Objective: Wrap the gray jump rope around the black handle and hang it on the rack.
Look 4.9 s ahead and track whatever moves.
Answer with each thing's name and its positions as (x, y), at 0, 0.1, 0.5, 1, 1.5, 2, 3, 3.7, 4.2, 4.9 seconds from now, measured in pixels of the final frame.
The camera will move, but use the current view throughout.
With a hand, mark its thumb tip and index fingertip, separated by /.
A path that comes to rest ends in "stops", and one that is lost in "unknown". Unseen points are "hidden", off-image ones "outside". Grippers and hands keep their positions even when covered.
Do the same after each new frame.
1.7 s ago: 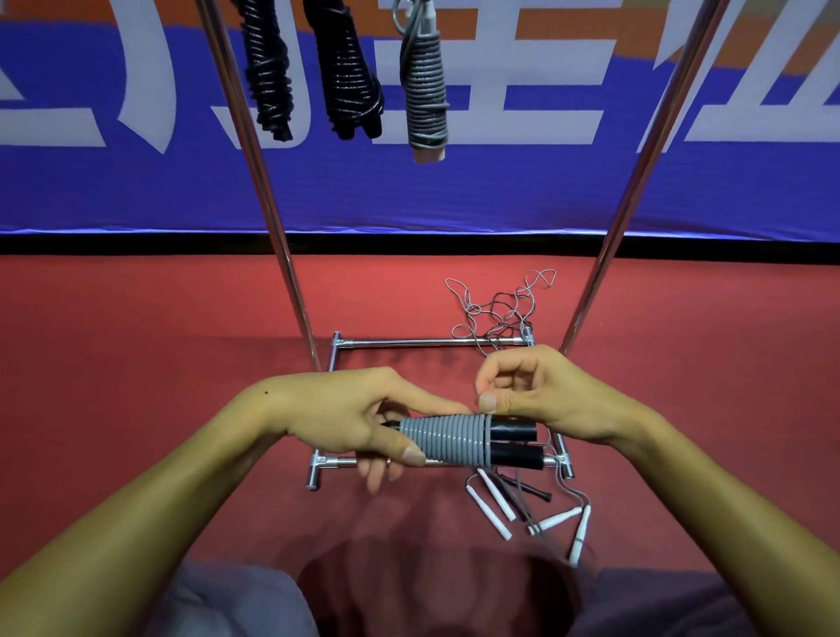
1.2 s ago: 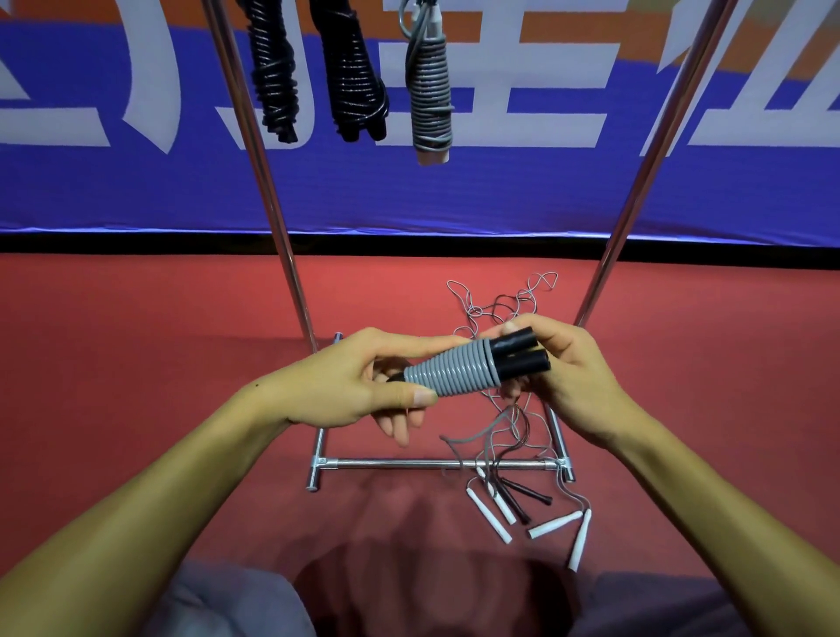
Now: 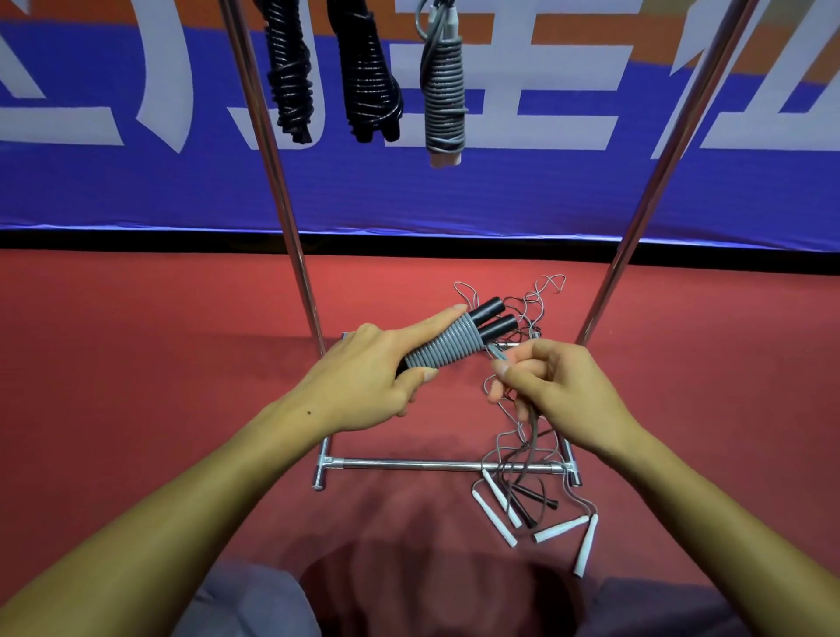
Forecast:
gray jump rope with black handles: (453, 341) (454, 343) (454, 366) (443, 403) (437, 460) (452, 455) (460, 393) (469, 340) (455, 335) (451, 360)
left hand: (433, 364)/(469, 294) (434, 366)/(466, 296) (432, 385)/(468, 323) (420, 414)/(465, 362) (405, 466)/(464, 431) (412, 455)/(456, 444) (414, 418)/(458, 379) (445, 373)/(466, 324) (432, 358)/(456, 327) (430, 378)/(447, 322)
right hand: (497, 364)/(502, 371) (500, 363)/(501, 374) (504, 386)/(507, 376) (498, 418)/(512, 403) (478, 460)/(484, 442) (489, 450)/(493, 441) (505, 364)/(488, 368) (505, 334)/(513, 372) (503, 356)/(503, 367) (504, 384)/(504, 373)

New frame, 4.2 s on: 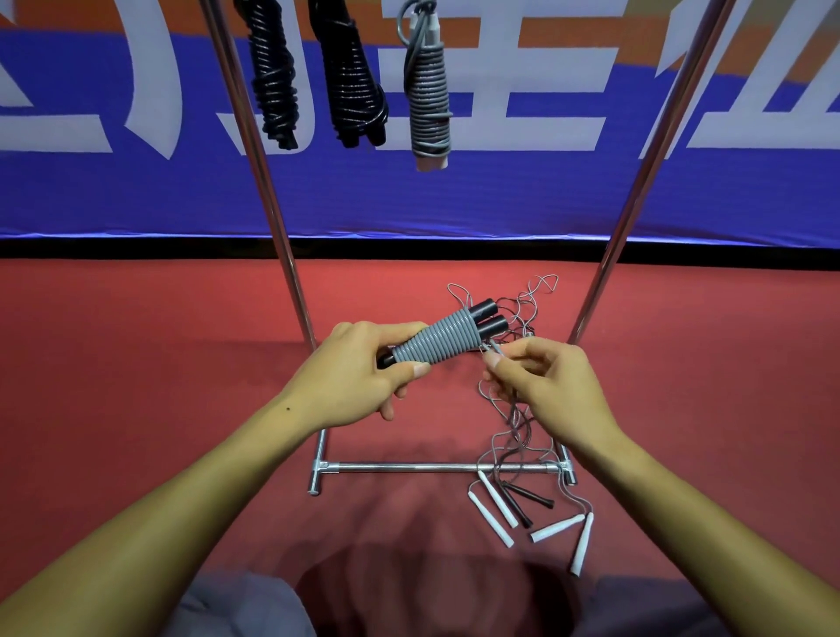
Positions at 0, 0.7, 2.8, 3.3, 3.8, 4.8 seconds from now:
gray jump rope with black handles: (444, 338) (440, 362) (456, 448) (454, 363) (462, 346) (449, 355)
left hand: (422, 361)/(444, 330) (420, 381)/(436, 324) unknown
right hand: (492, 358)/(492, 368) (493, 385)/(493, 374) (505, 422)/(497, 422) (505, 356)/(479, 361) (501, 320)/(516, 361) (509, 376)/(511, 367)

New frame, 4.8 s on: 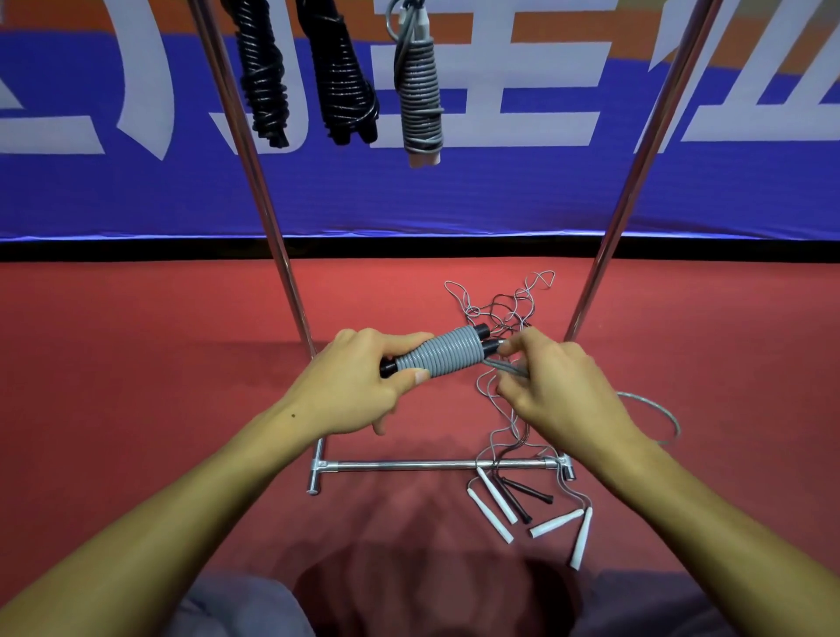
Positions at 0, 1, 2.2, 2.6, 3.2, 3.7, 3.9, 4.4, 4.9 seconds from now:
gray jump rope with black handles: (444, 352) (428, 418) (441, 427) (442, 365) (454, 337) (449, 343) (448, 339) (445, 350) (426, 375)
left hand: (421, 364)/(441, 329) (398, 423)/(437, 395) (375, 424)/(393, 391) (402, 398)/(425, 360) (429, 371)/(442, 324) (437, 372)/(446, 349) (438, 367)/(448, 348) (432, 371)/(444, 357) (411, 395)/(425, 377)
right hand: (504, 372)/(505, 363) (482, 420)/(480, 409) (499, 401)/(497, 389) (502, 335)/(482, 330) (495, 327)/(488, 340) (487, 327)/(486, 348) (486, 340)/(476, 354) (496, 367)/(504, 340) (469, 396)/(457, 387)

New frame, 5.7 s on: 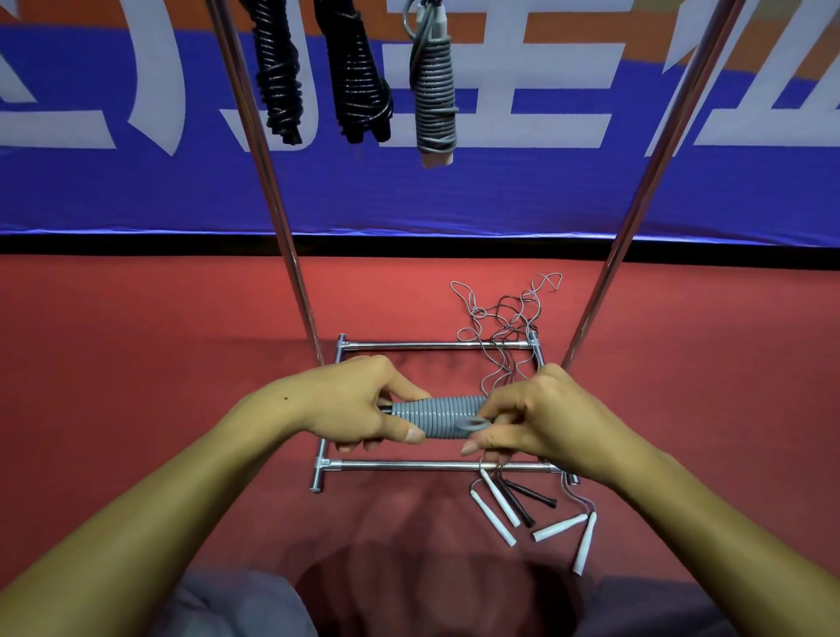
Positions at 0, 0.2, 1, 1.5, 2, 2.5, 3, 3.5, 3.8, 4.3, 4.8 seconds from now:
gray jump rope with black handles: (442, 418) (438, 422) (448, 408) (456, 394) (466, 369) (462, 363) (464, 375) (468, 379) (473, 381) (468, 377) (478, 380)
left hand: (422, 430)/(450, 412) (424, 436)/(451, 418) (429, 426)/(449, 419) (435, 394)/(420, 359) (443, 344)/(444, 319) (454, 331)/(446, 321) (455, 335)/(444, 329) (456, 341)/(456, 331) (451, 346)/(469, 331) (455, 339)/(468, 311) (450, 335)/(466, 302)
right hand: (460, 452)/(484, 443) (461, 445)/(494, 444) (454, 423)/(466, 405) (451, 403)/(449, 372) (484, 346)/(462, 334) (487, 328)/(471, 309) (477, 328)/(475, 314) (473, 329)/(471, 294) (475, 333)/(472, 298) (484, 334)/(465, 300) (472, 329)/(467, 308)

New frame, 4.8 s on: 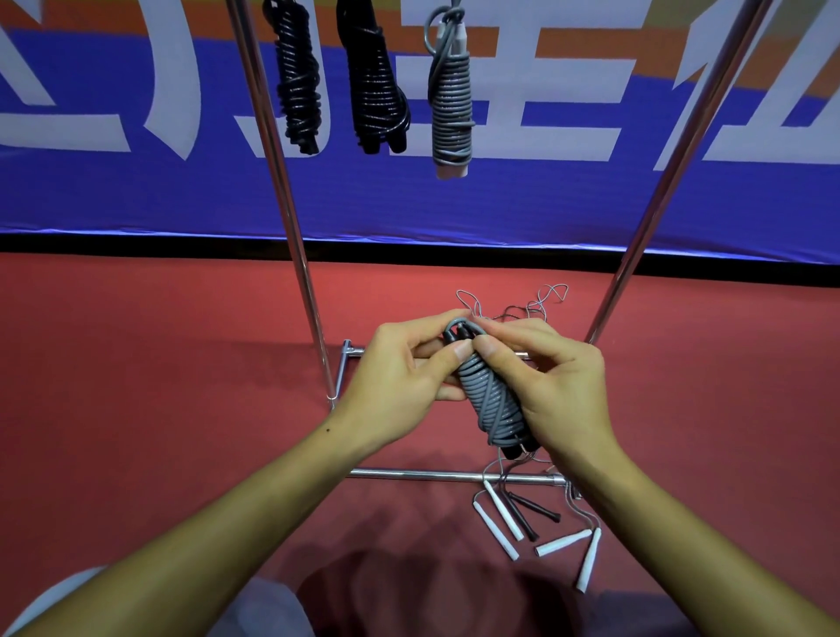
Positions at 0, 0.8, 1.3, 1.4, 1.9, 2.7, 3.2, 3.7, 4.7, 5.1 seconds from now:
gray jump rope with black handles: (491, 393) (484, 400) (484, 400) (484, 401) (488, 422) (467, 445) (463, 429) (479, 418) (481, 435) (481, 452)
left hand: (463, 346)/(480, 314) (473, 358)/(498, 341) (468, 358)/(488, 343) (467, 360)/(485, 342) (474, 379)/(502, 353) (465, 386)/(463, 360) (469, 376)/(469, 360) (481, 376)/(481, 337) (493, 395)/(479, 354) (487, 401)/(482, 359)
right hand: (485, 342)/(481, 320) (490, 353)/(484, 334) (489, 345)/(481, 334) (490, 346)/(481, 336) (496, 363)/(491, 355) (482, 377)/(471, 370) (484, 367)/(482, 365) (496, 358)/(502, 355) (490, 367)/(494, 354) (507, 373)/(493, 360)

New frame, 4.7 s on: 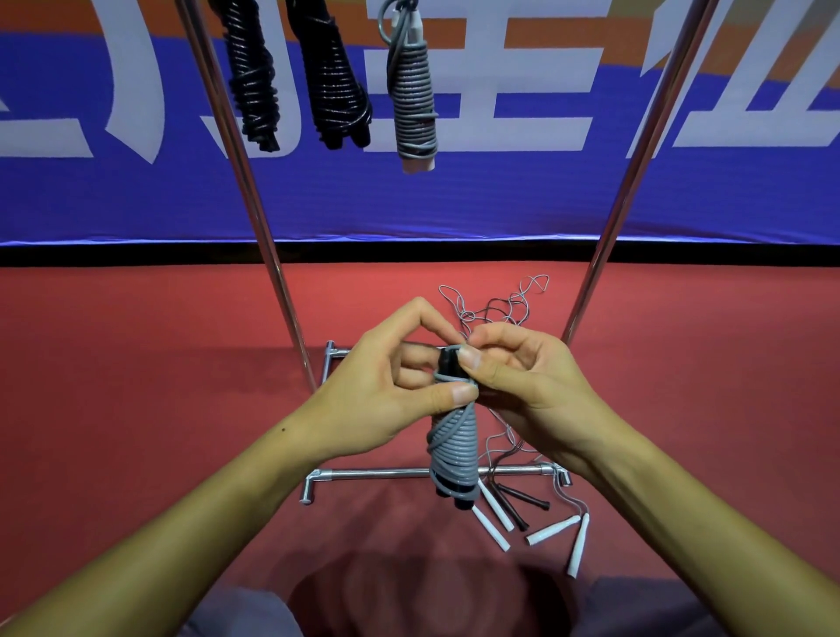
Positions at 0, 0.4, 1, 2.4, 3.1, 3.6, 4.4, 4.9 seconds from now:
gray jump rope with black handles: (454, 431) (454, 448) (429, 427) (417, 442) (471, 383) (469, 318) (483, 84) (496, 82)
left hand: (465, 389)/(450, 349) (459, 395)/(453, 354) (465, 380)/(457, 335) (453, 361)/(444, 356) (476, 332)/(476, 318) (469, 237)/(485, 231) outside outside
right hand: (460, 361)/(464, 347) (477, 366)/(463, 354) (472, 352)/(475, 341) (499, 316)/(493, 326) (492, 294)/(488, 307) (501, 237)/(494, 218) outside outside

